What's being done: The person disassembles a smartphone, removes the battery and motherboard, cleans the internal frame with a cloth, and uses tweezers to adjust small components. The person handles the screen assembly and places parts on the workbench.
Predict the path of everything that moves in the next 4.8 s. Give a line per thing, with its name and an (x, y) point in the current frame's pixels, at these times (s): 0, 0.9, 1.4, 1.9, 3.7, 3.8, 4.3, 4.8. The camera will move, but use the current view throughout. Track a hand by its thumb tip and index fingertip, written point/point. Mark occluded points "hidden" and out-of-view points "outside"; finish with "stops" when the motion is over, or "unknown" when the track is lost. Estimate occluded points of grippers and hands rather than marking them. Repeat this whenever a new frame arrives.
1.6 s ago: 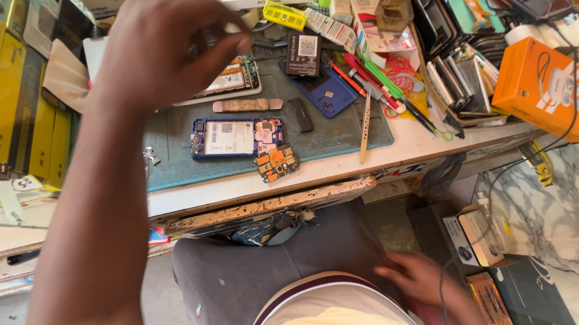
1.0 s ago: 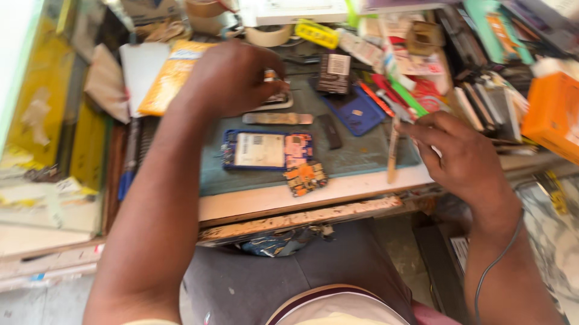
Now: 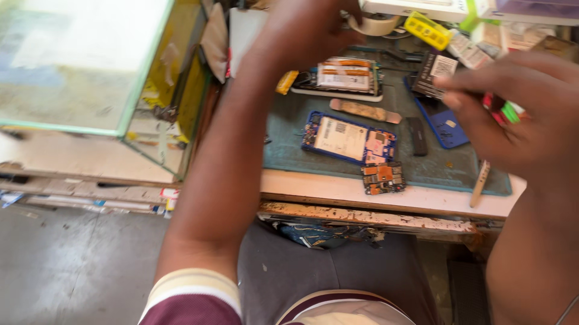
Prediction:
black battery with QR label: (435, 75) (433, 75) (433, 78) (430, 80) hidden hidden (413, 85) (413, 85)
left hand: (359, 45)/(356, 29) (348, 92)/(365, 53) (350, 88)/(362, 55) (350, 86)/(362, 54) (360, 61)/(370, 31) (355, 66)/(367, 34) (356, 90)/(367, 62) (357, 89)/(369, 63)
right hand: (456, 102)/(456, 90) (423, 89)/(461, 61) (420, 119)/(467, 80) (421, 123)/(454, 81) unknown

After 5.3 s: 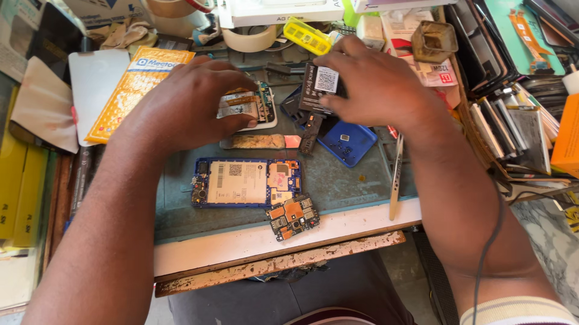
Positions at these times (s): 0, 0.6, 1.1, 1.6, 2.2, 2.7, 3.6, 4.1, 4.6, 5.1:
black battery with QR label: (321, 88) (319, 95) (324, 109) stops
small black plastic cover strip: (310, 133) (322, 122) hidden hidden (290, 109) (263, 84) (216, 41) (228, 56) (279, 90) (320, 117)
black cleaning brush: (285, 70) (285, 70) (313, 42) (338, 18) (350, 25) (350, 40) stops
yellow plastic case: (308, 37) (298, 44) (293, 59) (293, 59) (293, 59) (293, 59) (265, 66) (257, 74) stops
orange-red screwdriver: (392, 131) (392, 131) (392, 131) (392, 131) (392, 131) (392, 131) (392, 131) (392, 131) (392, 131) (398, 110)
left hand: (248, 122)/(252, 87) (310, 169)/(319, 140) (317, 150)/(315, 124) (313, 142)/(311, 112) (300, 130)/(295, 102) (279, 105)/(268, 79) (240, 55)/(221, 33) (255, 68)/(237, 48) (323, 144)/(315, 119) (322, 140)/(329, 95)
right hand: (326, 107)/(322, 60) (340, 133)/(305, 68) (350, 91)/(333, 56) (368, 42)/(369, 28) (358, 54)/(365, 36) (308, 93)/(314, 69) (282, 81)/(285, 62) (329, 47)/(323, 35) (367, 98)/(369, 90) (375, 105)/(390, 101)

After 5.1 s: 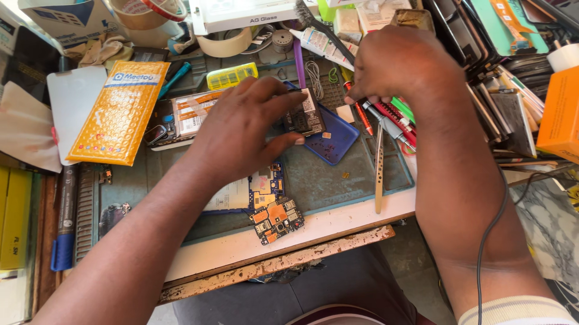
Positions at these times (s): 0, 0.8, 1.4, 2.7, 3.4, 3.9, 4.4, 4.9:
metal tweezers: (379, 171) (379, 171) (379, 171) (379, 171) (379, 171) (379, 171) (379, 171) (409, 153)
black battery with QR label: (306, 112) (294, 114) stops
blue phone back cover: (328, 135) (328, 135) (338, 123) (319, 134) stops
orange-red screwdriver: (359, 109) (335, 87) (332, 82) (332, 85) (343, 73) (349, 96) (332, 105) (332, 105)
left hand: (300, 141)/(303, 96) (264, 141)/(269, 108) (261, 139)/(262, 107) unknown
right hand: (355, 101)/(370, 96) (335, 107)/(349, 100) (332, 102)/(333, 94) (329, 109)/(335, 101) (353, 86)/(354, 71) (347, 100)/(347, 77) (364, 100)/(370, 89) (420, 125)/(429, 113)

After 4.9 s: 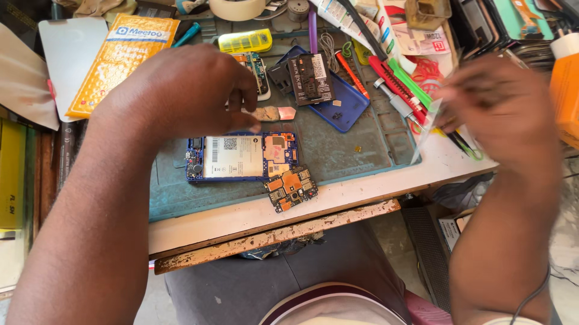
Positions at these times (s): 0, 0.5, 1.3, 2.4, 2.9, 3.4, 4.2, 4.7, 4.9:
blue phone frame: (242, 157) (246, 156) (245, 157) (247, 166) stops
metal tweezers: (428, 125) (394, 149) (392, 145) (342, 157) (332, 172) (328, 182) (328, 181) (325, 185) (332, 177)
left hand: (248, 124)/(245, 107) (253, 135)/(256, 114) (250, 151)/(252, 129) (254, 160)/(252, 124) (257, 159)/(260, 122) (257, 159)/(261, 124) (257, 159)/(265, 119) stops
right hand: (442, 97)/(450, 86) (417, 152)/(421, 137) (409, 151)/(418, 132) (309, 150)/(309, 142) (302, 154)/(304, 148) (301, 163)/(302, 154) (302, 160)/(304, 152) (300, 163)/(298, 153) (305, 158)/(307, 148)

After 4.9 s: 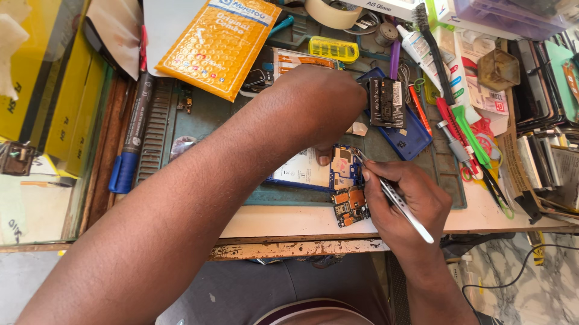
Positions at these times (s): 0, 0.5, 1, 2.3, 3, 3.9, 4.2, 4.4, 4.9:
blue phone frame: (310, 168) (308, 165) (312, 167) (322, 166) (322, 166) (322, 166) (343, 162) (344, 161) (338, 156)
orange and black motherboard: (352, 206) (352, 206) (352, 206) (352, 206) (352, 206) (352, 206) (352, 206) (353, 198) (357, 193)
metal tweezers: (395, 199) (412, 195) (432, 199) (469, 197) (481, 206) (501, 203) (506, 170) stops
left hand: (317, 161)/(332, 124) (328, 142)/(331, 124) (347, 143)/(353, 142) (359, 140)/(362, 141) (366, 126)/(365, 123) (308, 192)/(312, 132) (303, 195)/(309, 147) (297, 176)/(311, 144) (304, 179)/(325, 125)
right hand: (367, 173)/(373, 164) (372, 167)/(377, 160) (384, 166)/(389, 161) (418, 163)/(422, 154) (420, 166)/(426, 156) (428, 188)/(455, 158) (397, 202)/(443, 154) (415, 196)/(451, 154) (395, 193)/(405, 161)

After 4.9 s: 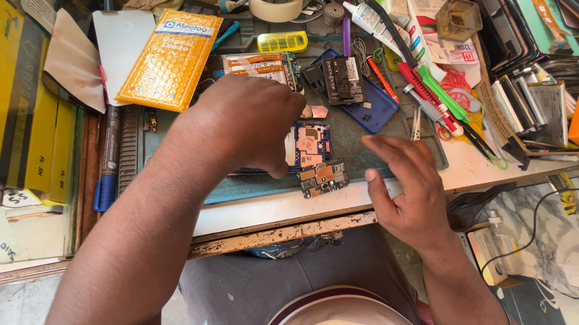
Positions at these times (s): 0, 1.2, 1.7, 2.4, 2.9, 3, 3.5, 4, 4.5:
blue phone frame: (299, 147) (301, 147) (300, 148) (301, 150) (299, 151) (299, 152) (290, 154) (279, 156) (279, 156)
orange and black motherboard: (324, 179) (320, 188) (306, 196) (302, 197) (300, 199) stops
gold-backed screen assembly: hidden (250, 170) (250, 170) (367, 148) (407, 153) (410, 153) (413, 143) (395, 129) (390, 124)
left hand: (273, 175)/(285, 121) (273, 172)/(299, 115) (272, 175)/(299, 115) (267, 169)/(298, 114) (270, 170)/(292, 121) (265, 167)/(286, 126) (295, 152)/(322, 104) (336, 111)/(337, 109) (339, 108)/(343, 115)
right hand: (369, 172)/(369, 138) (341, 187)/(349, 112) (334, 192)/(341, 112) (407, 188)/(432, 111) (446, 192)/(494, 116) (449, 191)/(500, 116) (452, 182)/(513, 120) (440, 162)/(492, 111) (437, 142)/(470, 96)

